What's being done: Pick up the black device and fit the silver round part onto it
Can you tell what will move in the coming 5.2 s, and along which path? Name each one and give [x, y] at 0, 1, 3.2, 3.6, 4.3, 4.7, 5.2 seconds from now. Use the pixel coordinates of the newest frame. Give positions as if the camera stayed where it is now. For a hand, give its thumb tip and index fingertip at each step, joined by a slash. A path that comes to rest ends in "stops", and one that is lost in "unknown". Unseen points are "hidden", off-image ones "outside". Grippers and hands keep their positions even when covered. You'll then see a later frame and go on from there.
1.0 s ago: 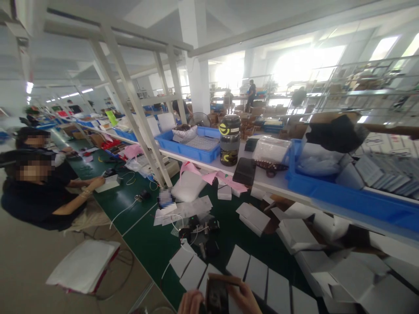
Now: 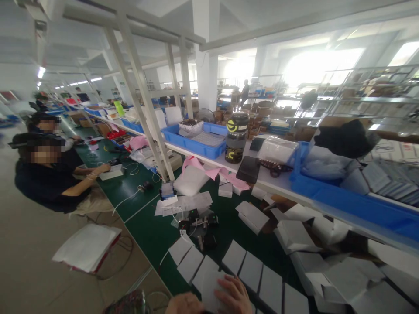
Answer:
white cardboard box: [215, 292] [215, 289] [160, 238] [164, 239] stops
black device with silver valve and white cable: [184, 225] [184, 225] [184, 225] [184, 225] [181, 222] [190, 224] [214, 251]
left hand: [205, 310]/[210, 296] [219, 312]/[217, 271] [163, 235]/[166, 227] [172, 233]/[172, 228] [152, 240]/[153, 243] [183, 232]/[182, 208] [216, 263]/[209, 232]
right hand: [217, 310]/[215, 292] [215, 303]/[214, 281] [196, 280]/[195, 279] [202, 256]/[204, 257] [180, 227]/[181, 219] [190, 212]/[191, 216] [236, 248]/[227, 244]

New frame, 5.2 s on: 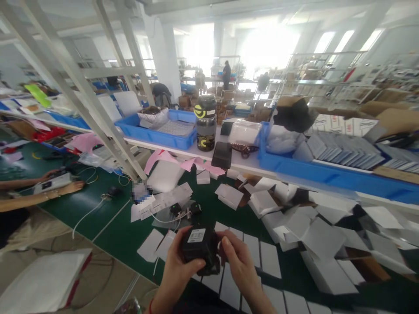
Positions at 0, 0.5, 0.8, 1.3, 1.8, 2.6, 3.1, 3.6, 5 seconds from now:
black device with silver valve and white cable: [200, 246] [243, 256] [254, 261] [241, 256] [255, 280] [242, 267] [231, 264] [223, 263] [194, 246]
left hand: [204, 258]/[193, 228] [244, 272]/[229, 242] [257, 285]/[245, 239] [258, 276]/[236, 236] outside/[250, 251] [254, 298]/[230, 234] [240, 268]/[229, 247] [231, 256]/[222, 243] [197, 228]/[198, 238]
right hand: [221, 238]/[211, 235] [245, 279]/[235, 264] [269, 277]/[244, 290] [265, 270]/[238, 278] [260, 303]/[251, 273] [265, 280]/[264, 262] [265, 278]/[266, 292] [244, 256]/[250, 271] [214, 239]/[211, 247]

